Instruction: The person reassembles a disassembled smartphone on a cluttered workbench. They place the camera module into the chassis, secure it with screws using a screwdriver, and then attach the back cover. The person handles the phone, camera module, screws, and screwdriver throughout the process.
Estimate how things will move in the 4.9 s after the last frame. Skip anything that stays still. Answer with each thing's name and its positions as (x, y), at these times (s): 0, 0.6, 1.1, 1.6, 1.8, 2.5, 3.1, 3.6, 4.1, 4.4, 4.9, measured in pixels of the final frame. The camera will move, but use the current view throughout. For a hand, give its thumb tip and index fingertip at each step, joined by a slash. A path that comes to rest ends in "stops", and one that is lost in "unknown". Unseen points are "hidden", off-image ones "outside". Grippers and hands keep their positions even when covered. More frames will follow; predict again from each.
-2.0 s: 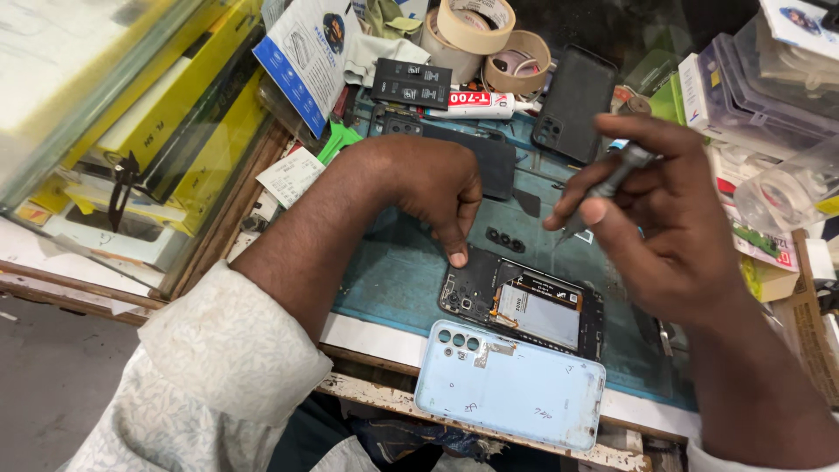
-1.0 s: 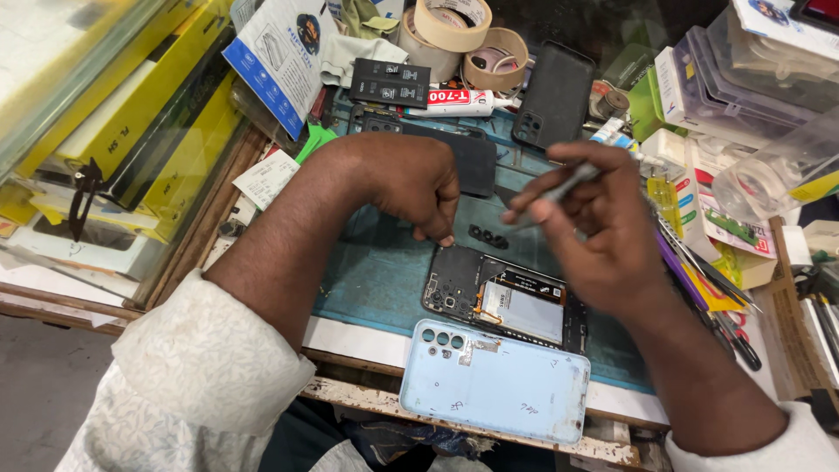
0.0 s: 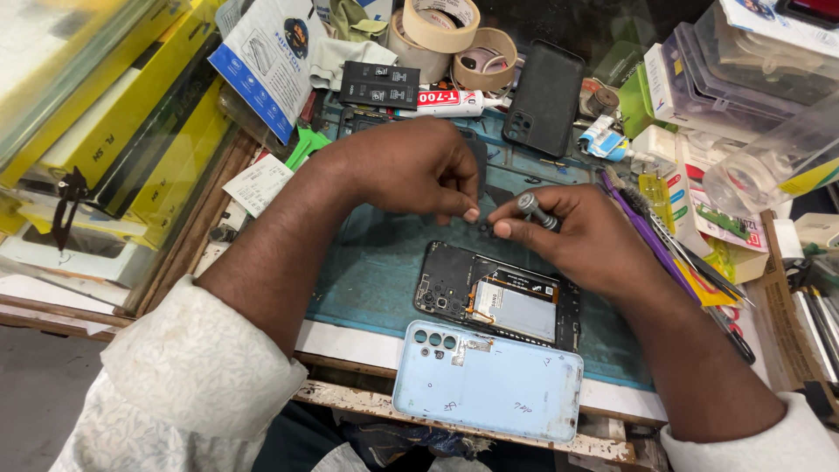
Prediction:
silver precision screwdriver: (539, 214) (543, 212) (544, 212) (529, 244) (521, 255) (513, 267) (507, 266) (502, 267) stops
black three-lens camera module: (482, 226) (484, 216) (483, 216) (464, 262) (457, 278) (450, 294) (448, 296) (445, 298) stops
left hand: (468, 217)/(458, 214) (470, 200)/(457, 198) (463, 205)/(454, 203) (451, 252)/(435, 250) (448, 266)/(432, 262) (441, 279)/(420, 280) (438, 285)/(423, 286) (436, 293)/(418, 285) (431, 294)/(410, 276) (429, 295)/(411, 278) (425, 298)/(417, 282)
right hand: (498, 231)/(489, 222) (501, 243)/(493, 209) (501, 243)/(498, 216) (492, 277)/(483, 263) (488, 285)/(476, 276) (478, 298)/(483, 291) (469, 310)/(486, 294) (465, 311)/(485, 294) (465, 312)/(482, 292) stops

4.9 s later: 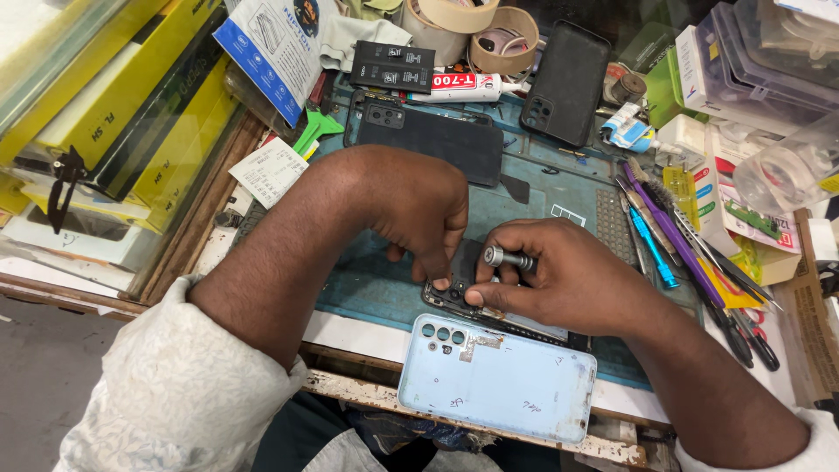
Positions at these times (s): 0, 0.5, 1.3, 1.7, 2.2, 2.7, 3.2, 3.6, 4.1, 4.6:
silver precision screwdriver: (511, 260) (510, 259) (511, 260) (512, 262) (512, 261) (507, 268) (503, 267) (494, 273) (495, 263) (494, 266)
left hand: (433, 291)/(425, 274) (441, 287)/(430, 277) (430, 285)/(429, 275) (441, 290)/(423, 278) (444, 294)/(424, 281) (442, 296)/(420, 276) (439, 303)/(415, 275) (437, 301)/(403, 268) (431, 293)/(404, 271) (436, 297)/(402, 277)

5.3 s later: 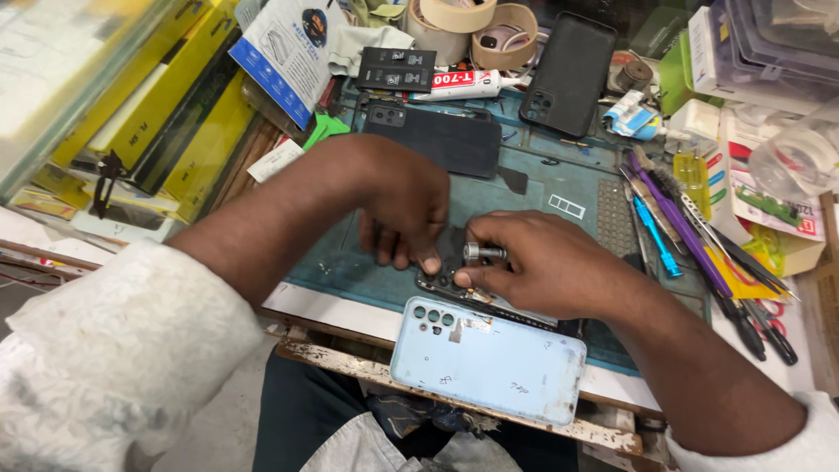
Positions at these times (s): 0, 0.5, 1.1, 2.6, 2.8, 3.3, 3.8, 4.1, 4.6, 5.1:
silver precision screwdriver: (486, 252) (480, 255) (491, 254) (580, 224) (588, 232) (593, 187) (605, 231) stops
left hand: (433, 276)/(405, 263) (432, 284)/(402, 267) (444, 291)/(414, 270) (442, 278)/(398, 254) (440, 281)/(399, 256) (439, 283)/(400, 257) (434, 273)/(397, 266) (416, 274)/(388, 268) (436, 446)/(398, 285) (440, 407)/(411, 311)
right hand: (457, 284)/(480, 257) (456, 286)/(480, 259) (464, 279)/(470, 259) (567, 241)/(581, 217) (575, 255)/(591, 227) (586, 206)/(603, 180) (512, 299)/(522, 268) (453, 278)/(474, 265) (443, 285)/(469, 261) (430, 285)/(466, 261)

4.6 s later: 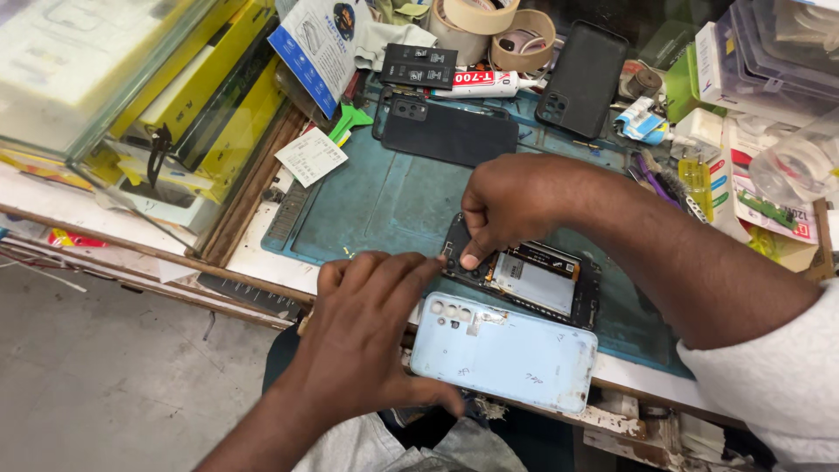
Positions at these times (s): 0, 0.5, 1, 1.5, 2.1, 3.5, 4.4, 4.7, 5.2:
light blue phone back cover: (503, 351) (508, 342) (510, 347) (509, 342) (510, 341) (529, 276) (529, 271) (529, 275) (544, 236)
left hand: (464, 415)/(434, 261) (467, 379)/(442, 289) (471, 384)/(440, 297) (475, 378)/(442, 290) (477, 382)/(441, 289) (452, 332)/(437, 264) (450, 338)/(432, 267) (452, 339)/(434, 270) (474, 332)/(436, 239)
right hand: (470, 268)/(494, 247) (458, 266)/(492, 246) (465, 270)/(488, 250) (469, 272)/(492, 248) (496, 268)/(495, 231) (579, 281)/(590, 248) (549, 333)/(546, 239) (551, 336)/(561, 246) (564, 307)/(617, 213)

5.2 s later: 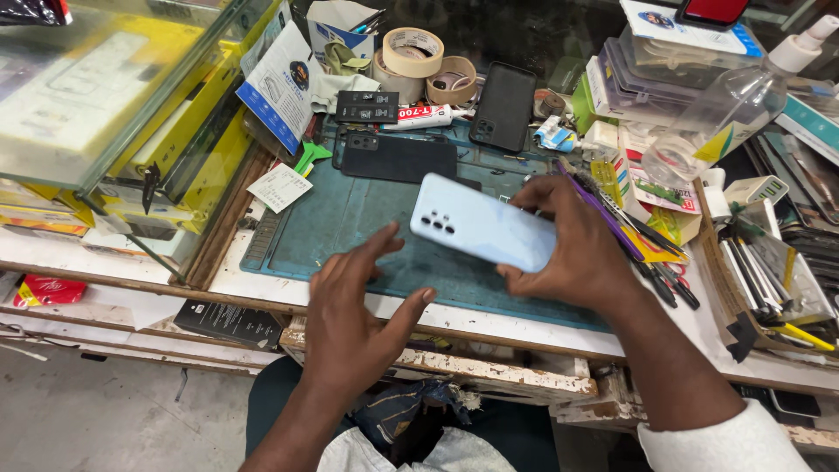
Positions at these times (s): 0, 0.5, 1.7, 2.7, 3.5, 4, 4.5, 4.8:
light blue phone back cover: (484, 226) (528, 133) (531, 134) (503, 130) (502, 134) (509, 140) (513, 156) (473, 214)
left hand: (432, 292)/(393, 222) (537, 161)/(519, 130) (567, 133)/(530, 118) (517, 92)/(501, 113) (516, 87)/(473, 108) (529, 98)/(483, 105) (536, 139)/(534, 152) (439, 219)/(413, 158)
right hand: (504, 274)/(528, 193) (547, 186)/(592, 113) (544, 184)/(552, 134) (516, 190)/(525, 121) (525, 176)/(523, 126) (514, 190)/(530, 131) (518, 209)/(530, 136) (501, 264)/(485, 181)

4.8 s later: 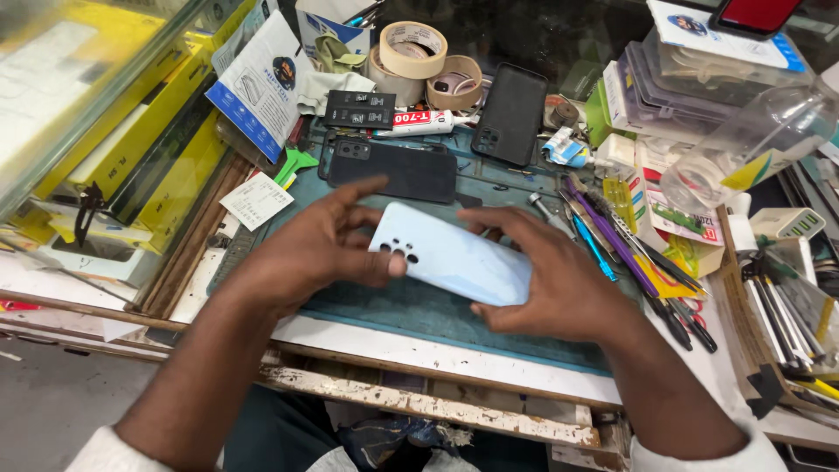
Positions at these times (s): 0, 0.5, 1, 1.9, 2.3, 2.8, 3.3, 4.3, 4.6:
light blue phone back cover: (452, 256) (446, 267) (446, 268) (446, 268) (446, 282) (435, 341) (425, 344) (363, 309) (373, 311)
black smartphone chassis: hidden hidden hidden hidden (449, 269) (449, 269) (444, 280) (407, 255) (407, 255)
left hand: (410, 266)/(387, 182) (400, 305)/(387, 227) (400, 307)/(387, 234) (394, 310)/(408, 210) (386, 299)/(404, 233) (372, 364)/(371, 342) (370, 376)/(363, 343) (313, 334)/(311, 278) (336, 349)/(345, 278)
right hand: (484, 315)/(467, 217) (476, 319)/(454, 240) (470, 326)/(453, 239) (471, 332)/(455, 234) (485, 313)/(463, 241) (508, 279)/(498, 255) (512, 326)/(481, 255) (516, 265)/(515, 226) (549, 241)/(555, 205)

